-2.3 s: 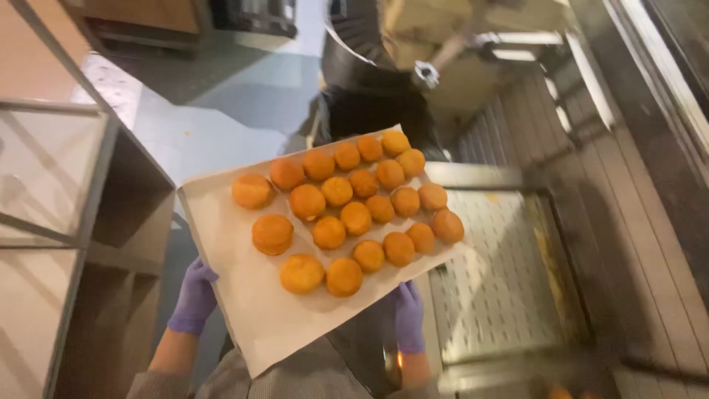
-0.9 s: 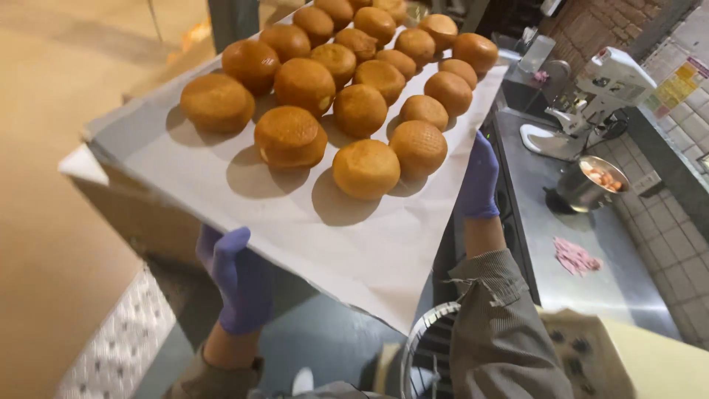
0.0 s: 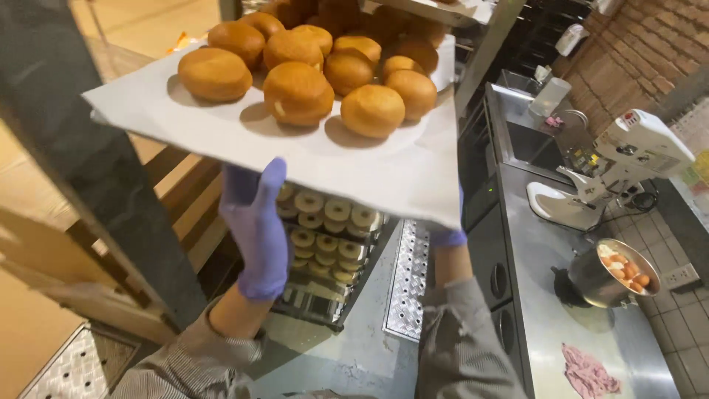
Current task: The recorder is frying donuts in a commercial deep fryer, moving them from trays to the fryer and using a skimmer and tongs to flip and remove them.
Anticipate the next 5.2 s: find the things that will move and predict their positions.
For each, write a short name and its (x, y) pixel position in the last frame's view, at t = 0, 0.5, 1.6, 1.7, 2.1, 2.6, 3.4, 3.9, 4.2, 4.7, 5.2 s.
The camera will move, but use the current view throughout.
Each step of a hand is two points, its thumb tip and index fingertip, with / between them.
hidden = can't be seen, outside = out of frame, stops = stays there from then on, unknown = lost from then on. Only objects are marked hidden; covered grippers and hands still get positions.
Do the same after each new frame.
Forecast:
paper-lined tray of round fried donuts: (305, 105) (413, 14) hidden hidden hidden hidden hidden hidden hidden hidden hidden
left hand: (275, 169)/(264, 145) (399, 164)/(406, 161) (434, 308)/(438, 281) (444, 333)/(446, 309) outside outside outside outside outside outside outside
right hand: (448, 172)/(425, 161) outside/(455, 377) outside outside outside outside outside outside outside outside outside

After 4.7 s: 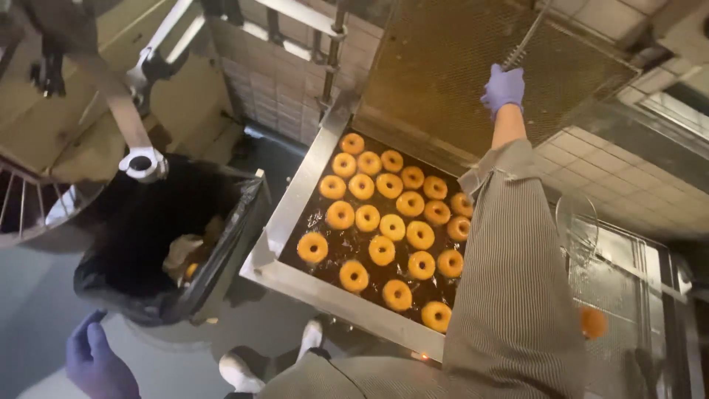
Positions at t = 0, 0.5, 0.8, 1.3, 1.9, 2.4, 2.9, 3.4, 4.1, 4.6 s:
perforated metal fryer lid: (482, 78) (439, 132) stops
long-handled wire skimmer: (578, 231) (578, 231) (578, 231) (578, 231) (545, 203) (611, 241) (542, 200) (443, 182) (519, 279) (490, 278)
metal tongs: (646, 375) (646, 375) (646, 375) (646, 375) (646, 375) (646, 375) (630, 389) (613, 373) (538, 314) (537, 364)
round fried donut: (510, 218) (510, 218) (510, 218) (510, 218) (510, 218) (510, 218) (510, 218) (510, 218) (570, 265) (540, 268)
round fried donut: (495, 245) (495, 245) (495, 245) (495, 245) (495, 245) (495, 245) (495, 245) (495, 245) (563, 291) (527, 292)
round fried donut: (593, 323) (593, 323) (593, 323) (593, 323) (593, 323) (593, 323) (593, 323) (593, 323) (593, 323) (552, 343)
left hand: (97, 326)/(99, 314) (177, 331)/(169, 331) (288, 332)/(281, 330) (424, 342)/(425, 334) (464, 389)/(457, 376) (584, 342)/(571, 332) (517, 325)/(522, 321) (431, 270)/(427, 276) (473, 375)/(472, 383) (461, 375)/(461, 387)
right hand: (495, 62)/(502, 70) (559, 195)/(541, 184) (666, 369)/(659, 338) (687, 356)/(694, 348) (620, 268)/(628, 270) (628, 329)/(616, 330) outside outside (544, 346)/(546, 339) outside/(562, 381)

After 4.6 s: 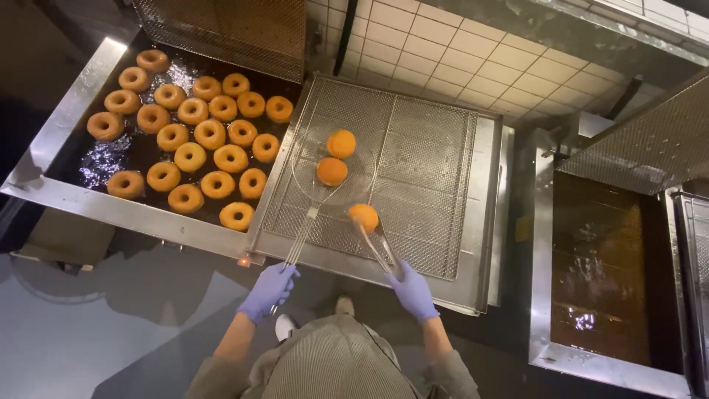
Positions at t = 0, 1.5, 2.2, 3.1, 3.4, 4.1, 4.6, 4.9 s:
long-handled wire skimmer: (330, 172) outside (154, 85) (179, 180) (161, 189) (162, 127) (241, 121) (140, 138)
metal tongs: (377, 246) (339, 251) stops
scoop of five ring donuts: hidden hidden hidden (90, 177) (90, 177) (59, 118) (168, 137) (102, 138)
left hand: (293, 266)/(296, 277) outside (127, 262)/(144, 271) outside/(3, 243) outside outside outside outside
right hand: (386, 275)/(401, 258) (282, 205)/(293, 186) (203, 224)/(203, 212) (272, 285)/(276, 293) (245, 272)/(246, 278) (226, 250)/(222, 258) (297, 227)/(294, 235) (227, 245)/(222, 249)

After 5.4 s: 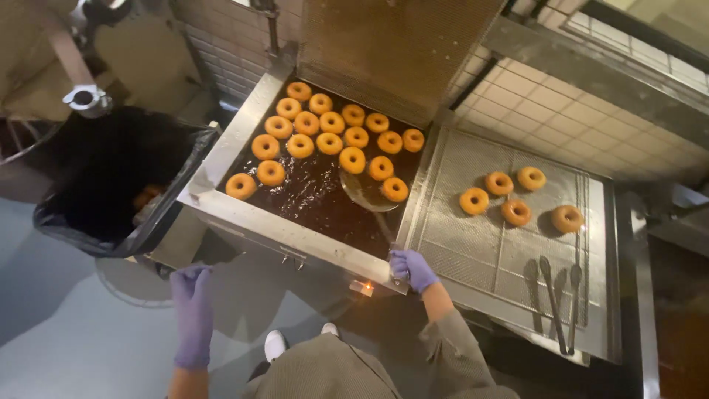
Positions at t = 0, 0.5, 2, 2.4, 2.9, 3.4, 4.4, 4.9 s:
long-handled wire skimmer: (369, 183) (368, 149) (384, 156) (367, 134) (363, 125) (453, 187) (305, 189) (312, 162)
scoop of ring donuts: (374, 164) (367, 142) (494, 200) stops
scoop of four ring donuts: hidden hidden hidden (357, 122) (364, 117) (467, 189) (465, 197) (465, 197)
scoop of four ring donuts: hidden hidden hidden hidden hidden (276, 184) (276, 184) (301, 158)
left hand: (205, 274)/(199, 271) (195, 283)/(192, 284) (179, 299)/(185, 293) (155, 320)/(161, 314) (149, 299)/(158, 291) (198, 246)/(211, 243) (138, 293)/(156, 288) (145, 286)/(163, 281)
right hand: (393, 251)/(400, 255) (384, 215)/(383, 217) (397, 208)/(395, 207) (374, 190)/(376, 191) (376, 217)/(373, 221) (438, 265)/(441, 274) (356, 261)/(353, 264) (351, 259)/(351, 265)

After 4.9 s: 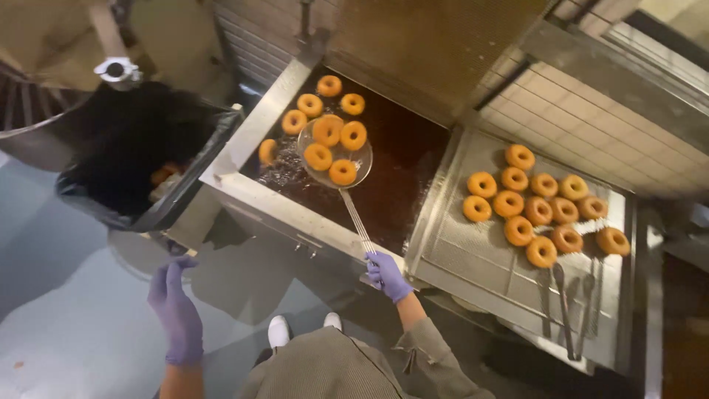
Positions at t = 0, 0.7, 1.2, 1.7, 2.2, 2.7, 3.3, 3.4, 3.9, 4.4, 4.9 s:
long-handled wire skimmer: (336, 153) (471, 172) (354, 176) (362, 126) (338, 108) (375, 130) (481, 223) (477, 219) (449, 191) (629, 191) (646, 228)
scoop of four ring donuts: (336, 149) (574, 245) stops
scoop of six ring donuts: (308, 111) (308, 111) (308, 111) (345, 111) (331, 99) (369, 120) (477, 215) (478, 219) (474, 229) stops
left hand: (174, 268)/(190, 264) (209, 247)/(219, 245) (165, 282)/(182, 281) (138, 328)/(153, 318) (121, 352)/(136, 340) (165, 284)/(178, 280) (249, 221)/(261, 226) (251, 222)/(263, 228) (223, 230)/(235, 231) (280, 237)/(289, 237) (383, 267)/(388, 265)
right hand: (369, 254)/(368, 259) (465, 279)/(467, 286) (373, 247)/(372, 250) (368, 185)/(367, 187) (349, 167)/(348, 167) (384, 225)/(382, 230) (436, 312)/(433, 314) (433, 309)/(431, 312) (426, 312)/(422, 312) (580, 322)/(585, 330) (636, 332)/(645, 313)

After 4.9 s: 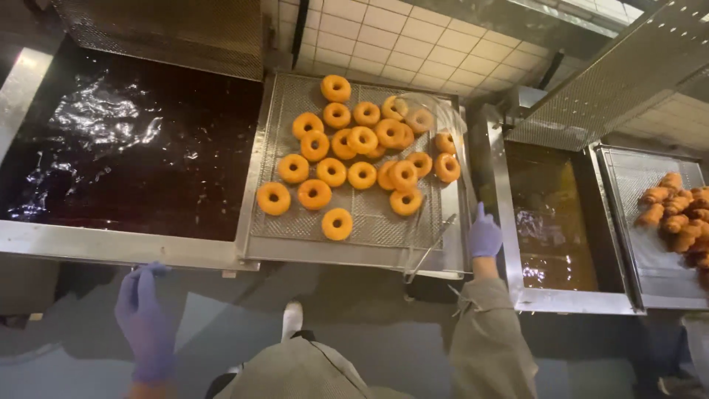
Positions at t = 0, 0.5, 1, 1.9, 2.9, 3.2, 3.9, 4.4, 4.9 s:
long-handled wire skimmer: (432, 124) (449, 142) (500, 179) hidden hidden hidden hidden hidden hidden
left hand: (150, 275)/(162, 269) (184, 339)/(192, 327) (392, 372)/(396, 354) outside outside outside outside outside outside
right hand: (479, 220)/(482, 200) (457, 228)/(461, 227) (488, 367)/(488, 364) outside outside outside outside outside outside

